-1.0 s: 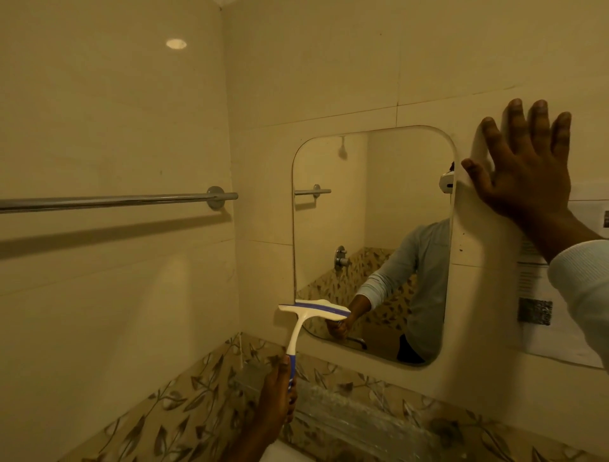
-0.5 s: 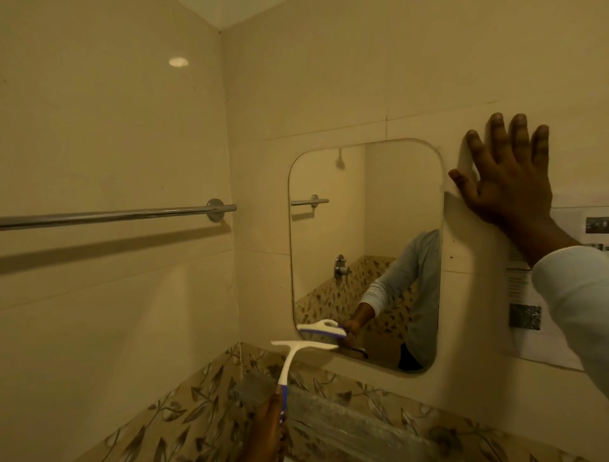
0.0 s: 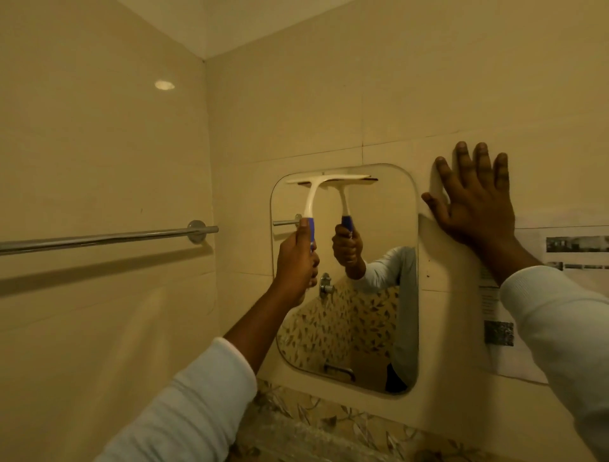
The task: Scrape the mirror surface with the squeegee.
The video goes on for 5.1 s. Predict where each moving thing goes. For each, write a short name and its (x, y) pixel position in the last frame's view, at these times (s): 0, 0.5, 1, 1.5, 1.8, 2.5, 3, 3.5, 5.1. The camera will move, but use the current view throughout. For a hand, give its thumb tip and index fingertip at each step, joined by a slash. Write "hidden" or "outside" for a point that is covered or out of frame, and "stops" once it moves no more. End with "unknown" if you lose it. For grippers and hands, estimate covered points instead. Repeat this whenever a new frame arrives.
white and blue squeegee: (309, 206) (319, 241) (323, 299) (321, 352) (322, 374) (328, 329) (350, 203) (369, 234) (364, 384)
left hand: (304, 220)/(316, 247) (316, 259)/(325, 284) (318, 322)/(327, 346) (319, 375)/(325, 402) (317, 399)/(324, 428) (325, 359)/(336, 387) (353, 222)/(370, 238) (371, 256)/(385, 266) (363, 412)/(368, 437)

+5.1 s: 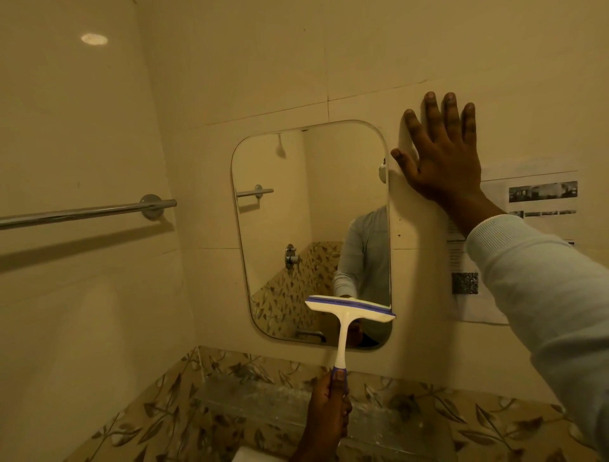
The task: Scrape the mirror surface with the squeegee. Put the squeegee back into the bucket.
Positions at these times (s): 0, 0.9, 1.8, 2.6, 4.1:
white and blue squeegee: (342, 345) (330, 393) (304, 297) (493, 417) outside
left hand: (342, 370)/(348, 392) (297, 436)/(304, 449) (309, 330)/(328, 337) (480, 403)/(495, 403) outside
right hand: (395, 150)/(413, 104) (397, 149)/(415, 105) (389, 310)/(376, 307) outside outside

